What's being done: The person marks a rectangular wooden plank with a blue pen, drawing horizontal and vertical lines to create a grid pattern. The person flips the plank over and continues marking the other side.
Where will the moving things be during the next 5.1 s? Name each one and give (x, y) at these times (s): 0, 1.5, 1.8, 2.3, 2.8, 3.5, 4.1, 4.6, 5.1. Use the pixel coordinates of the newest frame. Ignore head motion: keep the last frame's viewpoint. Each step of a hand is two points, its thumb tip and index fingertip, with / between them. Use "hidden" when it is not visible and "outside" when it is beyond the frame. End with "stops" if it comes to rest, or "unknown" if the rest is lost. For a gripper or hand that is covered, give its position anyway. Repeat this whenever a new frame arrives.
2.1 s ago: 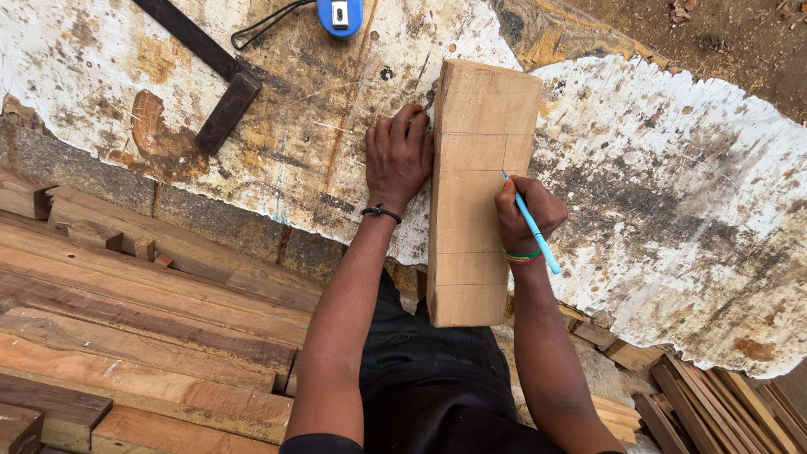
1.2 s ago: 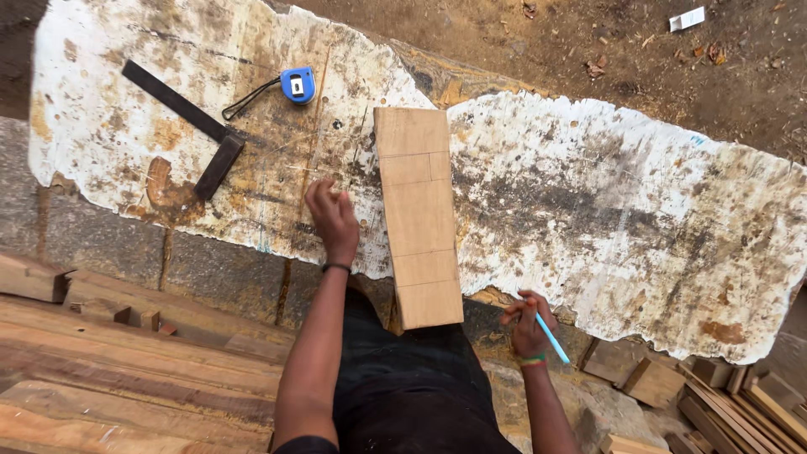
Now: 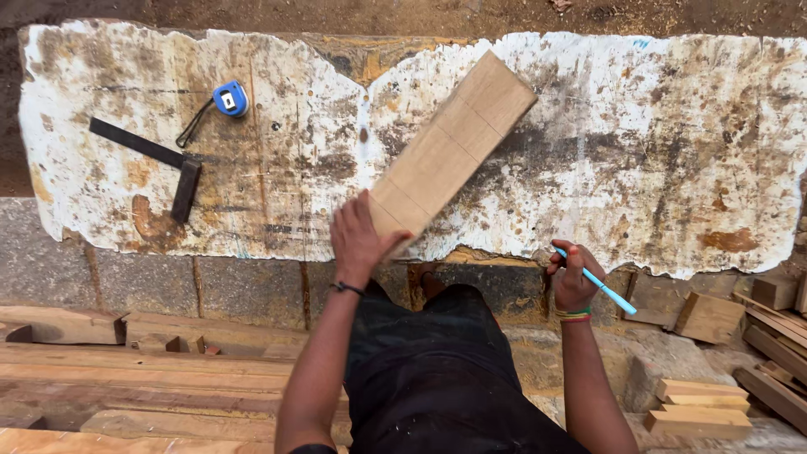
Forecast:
wooden plank: (446, 153) (447, 176) stops
blue pen: (595, 281) (513, 149) (512, 147) (514, 151) (514, 160) stops
left hand: (410, 239)/(363, 194) (357, 156)/(338, 143) stops
right hand: (576, 248)/(558, 245) (483, 142)/(486, 143) (482, 143)/(485, 145) (487, 149)/(489, 144) (489, 158)/(492, 154) (483, 160)/(491, 161) (507, 157)/(499, 159) (496, 160)/(492, 159) (491, 161)/(489, 158)

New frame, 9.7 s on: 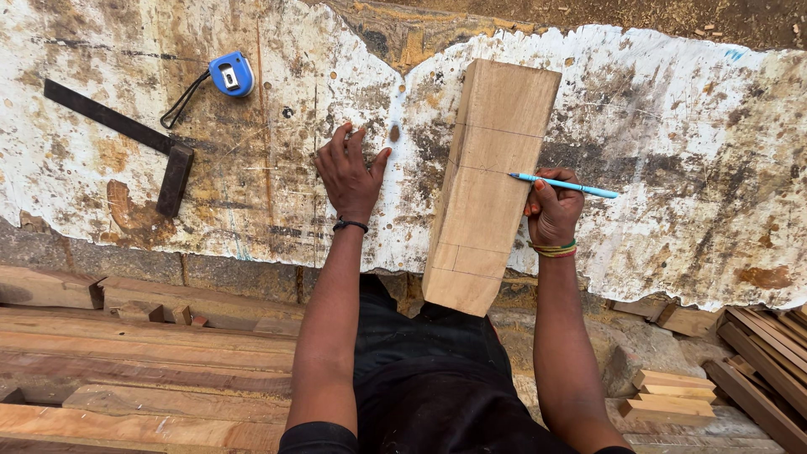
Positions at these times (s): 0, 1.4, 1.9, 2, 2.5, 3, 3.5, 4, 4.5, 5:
blue pen: (564, 184) (569, 185) (572, 184) (571, 184) (567, 183) (569, 184) (571, 183) (573, 185) (544, 275) (538, 271)
right hand: (540, 181)/(547, 177) (549, 177)/(549, 175) (543, 177)/(546, 176) (544, 175)/(545, 175) (542, 177)/(544, 175) (543, 177)/(548, 175) (546, 176)/(547, 177) (558, 179)/(558, 178) (531, 268)/(532, 266) (522, 264)/(523, 262)

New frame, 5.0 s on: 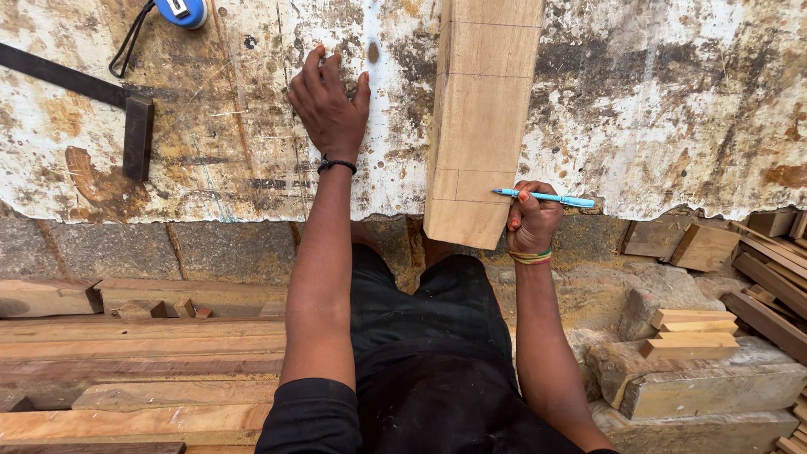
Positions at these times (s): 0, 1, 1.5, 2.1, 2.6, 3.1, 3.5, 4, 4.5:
wooden plank: (484, 98) (484, 98) (484, 98) (484, 98) (495, 77) (510, 47) (506, 50) stops
blue pen: (543, 197) (523, 221) (514, 230) (589, 229) (576, 220) (554, 196) (533, 206) (540, 198) (543, 188)
left hand: (361, 76)/(334, 60) (358, 74)/(329, 60) (356, 73)/(328, 60) (366, 76)/(335, 56) (478, 236)/(445, 165) (486, 215)/(452, 140) stops
right hand: (525, 192)/(526, 190) (498, 201)/(504, 203) (493, 207)/(499, 205) (573, 223)/(560, 203) (553, 187)/(562, 183) (527, 158)/(533, 148) (516, 165)/(519, 163) (520, 156)/(525, 154) (523, 145)/(525, 144)

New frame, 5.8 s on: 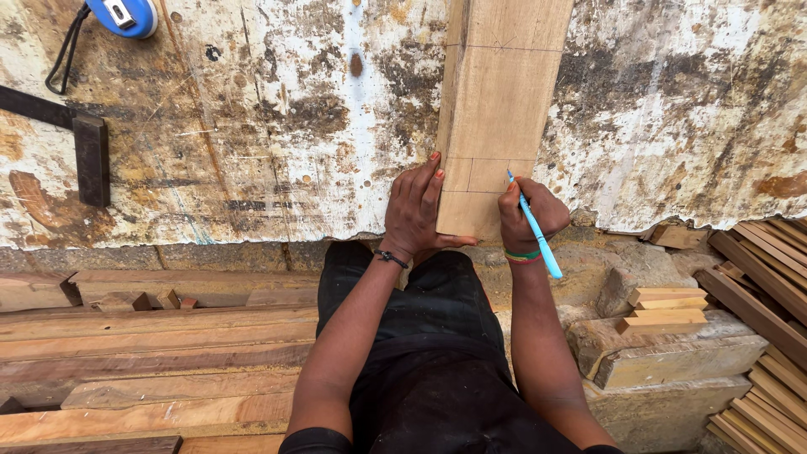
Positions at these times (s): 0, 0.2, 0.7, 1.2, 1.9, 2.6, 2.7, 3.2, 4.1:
blue pen: (535, 224) (532, 226) (528, 234) (527, 242) (535, 246) (538, 217) (538, 215) (536, 218) (530, 245)
right hand: (515, 180)/(518, 180) (515, 182)/(517, 181) (510, 189)/(513, 189) (509, 197)/(513, 198) (518, 198)/(519, 197) (522, 169)/(523, 169) (521, 168)/(522, 168) (520, 174)/(521, 175) (512, 198)/(515, 199)

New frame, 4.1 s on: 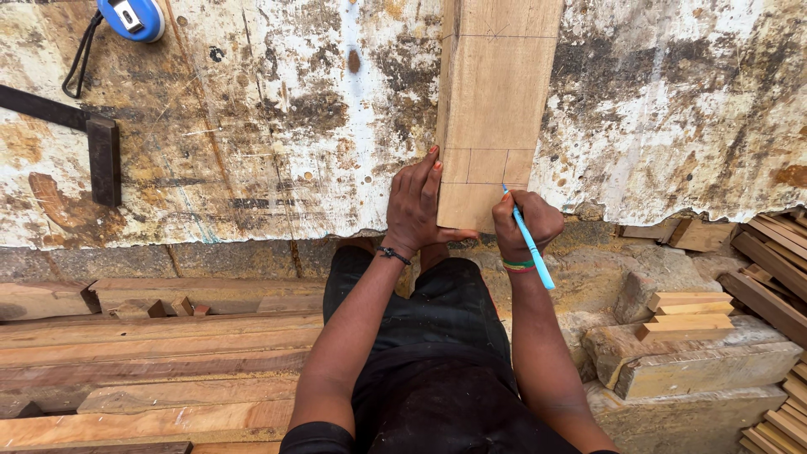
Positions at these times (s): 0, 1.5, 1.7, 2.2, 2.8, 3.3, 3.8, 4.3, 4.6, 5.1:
wooden plank: (499, 68) (486, 47) (490, 71) (463, 170) (482, 196) (472, 135) (439, 136) (446, 142) (421, 143) (351, 127)
blue pen: (528, 238) (531, 193) (542, 210) (532, 285) (553, 314) (547, 270) (526, 273) (647, 167) (559, 176) (493, 138)
left hand: (479, 237)/(438, 165) (458, 211)/(424, 151) (436, 239)/(418, 172) (446, 352)/(416, 272) (473, 353)/(436, 284) (521, 304)/(509, 276) (435, 247)/(399, 216) (424, 206)/(376, 175) (411, 199)/(366, 155) (329, 245)/(290, 218)
right hand: (510, 192)/(513, 193) (546, 161)/(554, 136) (547, 186)/(549, 155) (514, 265)/(495, 250) (535, 298)/(512, 276) (515, 268)/(558, 224) (496, 257)/(517, 238) (646, 138)/(684, 101) (552, 141)/(551, 139) (459, 138)/(469, 117)

